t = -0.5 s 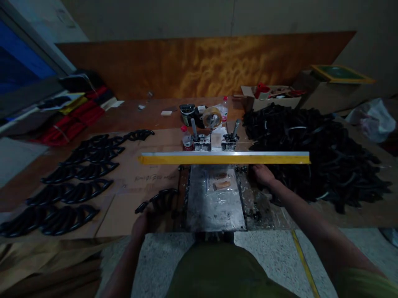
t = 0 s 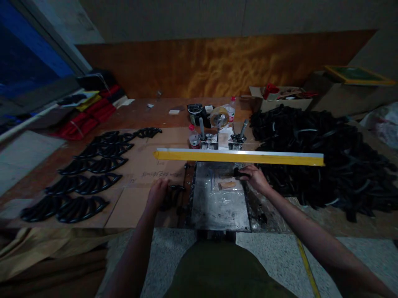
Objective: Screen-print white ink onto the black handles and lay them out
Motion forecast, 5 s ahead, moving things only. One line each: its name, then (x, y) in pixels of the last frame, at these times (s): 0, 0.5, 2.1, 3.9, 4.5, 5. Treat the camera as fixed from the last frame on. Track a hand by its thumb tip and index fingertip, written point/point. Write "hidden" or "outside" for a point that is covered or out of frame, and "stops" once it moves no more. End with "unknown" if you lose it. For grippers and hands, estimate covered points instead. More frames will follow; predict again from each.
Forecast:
aluminium screen-printing frame: (231, 155) (227, 190) (228, 177) (226, 193) (222, 197) (223, 198)
small squeegee: (223, 142) (223, 142) (223, 142) (223, 142) (221, 181) (220, 161)
black curved handle: (241, 173) hidden hidden (146, 207) stops
left hand: (168, 180)/(168, 186) (181, 171)/(191, 173) (180, 161)/(189, 158) (185, 174)/(192, 174) (196, 190)/(193, 184) (193, 188)/(191, 182)
right hand: (243, 177)/(239, 172) (247, 173)/(242, 169) (249, 147)/(247, 144) (255, 164)/(251, 162) (229, 182)/(224, 182) (223, 168)/(217, 161)

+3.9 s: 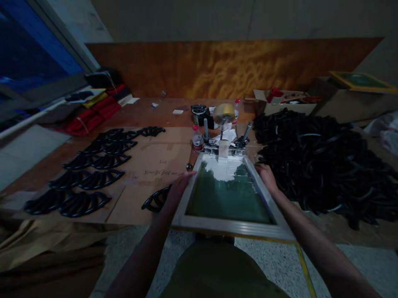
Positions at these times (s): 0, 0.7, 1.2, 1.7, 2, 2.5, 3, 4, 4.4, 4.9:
aluminium screen-printing frame: (227, 195) (223, 198) (224, 199) (241, 156) (252, 152) stops
small squeegee: (223, 149) (224, 182) (223, 162) (224, 141) stops
black curved handle: hidden hidden hidden (227, 180) (213, 180) (176, 188) (179, 193) stops
fanned bunch of black handles: (159, 199) (159, 199) (159, 199) (159, 199) (159, 199) (149, 202) (144, 194) (150, 145) (147, 139) (147, 141)
left hand: (189, 173)/(195, 173) (198, 190)/(195, 184) (195, 188)/(193, 181) (188, 153)/(193, 151) (201, 184)/(206, 188) (141, 215)/(148, 220) (136, 205)/(134, 208) (156, 154)/(153, 148) (154, 144)/(149, 141) unknown
right hand: (258, 167)/(253, 164) (231, 183)/(226, 183) (225, 169)/(220, 162) (244, 169)/(242, 166) (219, 187)/(218, 185) (166, 200)/(169, 196) (158, 197)/(164, 194) (177, 182)/(178, 177) (177, 183)/(179, 178) unknown

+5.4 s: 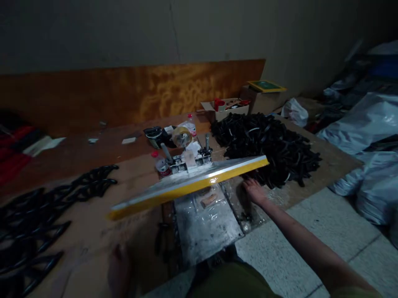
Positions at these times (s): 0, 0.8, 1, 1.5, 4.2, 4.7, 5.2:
aluminium screen-printing frame: (196, 180) (205, 176) (209, 214) (207, 216) (204, 171) (208, 185) (211, 200)
small squeegee: (189, 159) (189, 159) (189, 159) (202, 176) (192, 162) stops
black curved handle: (246, 180) (202, 194) hidden hidden hidden hidden hidden
left hand: (126, 245)/(125, 244) (150, 186)/(160, 188) (166, 218)/(171, 213) (177, 222)/(174, 214) (145, 191)/(154, 197) unknown
right hand: (247, 189)/(241, 187) (208, 199)/(203, 197) (222, 171)/(217, 169) (202, 179)/(201, 178) (207, 197)/(205, 194) unknown

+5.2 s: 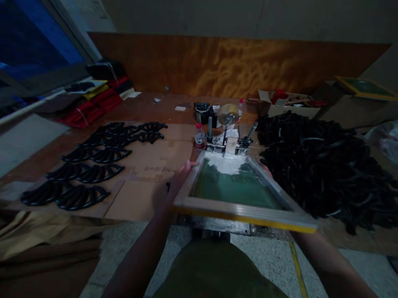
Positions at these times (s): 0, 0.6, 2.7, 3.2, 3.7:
aluminium screen-printing frame: (234, 187) (223, 197) (242, 165) (240, 161) (224, 197)
small squeegee: (231, 147) (226, 171) (230, 142) stops
left hand: (189, 163)/(197, 165) (197, 187)/(196, 181) (166, 193)/(167, 196) (190, 146)/(200, 150) (195, 189)/(195, 181)

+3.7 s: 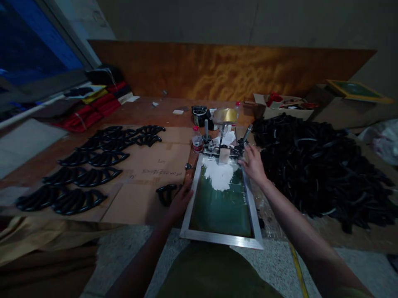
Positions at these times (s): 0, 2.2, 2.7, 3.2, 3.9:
aluminium screen-printing frame: (221, 199) (225, 159) (230, 156) (223, 196) (221, 199)
small squeegee: (224, 156) (224, 156) (224, 156) (224, 156) (224, 183)
black curved handle: hidden (275, 191) (227, 180) hidden hidden
right hand: (243, 162)/(242, 150) (280, 200)/(275, 199) (227, 183)/(226, 178) (252, 171)/(248, 165) (231, 187)/(226, 187)

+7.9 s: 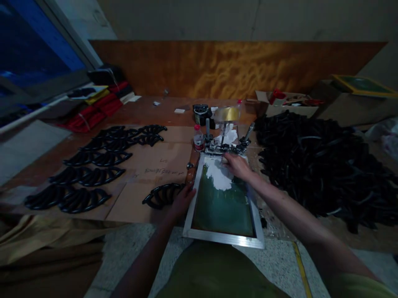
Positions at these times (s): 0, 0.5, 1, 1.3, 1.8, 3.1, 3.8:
aluminium screen-printing frame: (223, 199) (244, 154) (251, 153) stops
small squeegee: (226, 160) (228, 140) stops
black curved handle: hidden (227, 180) (225, 180) (194, 192) (177, 187) (162, 183) (162, 183)
fanned bunch of black handles: (164, 195) (164, 195) (164, 195) (164, 195) (154, 196) (148, 186) (140, 149)
left hand: (196, 189)/(194, 184) (189, 148)/(198, 151) (218, 198)/(222, 204) (190, 188)/(197, 191) (142, 205)/(144, 209) (163, 193)/(154, 188) (149, 155)/(144, 152)
right hand: (224, 166)/(223, 160) (247, 169)/(247, 169) (236, 183)/(233, 179) (201, 197)/(201, 197) (164, 201)/(167, 195) (166, 196)/(161, 191) (179, 194)/(175, 187)

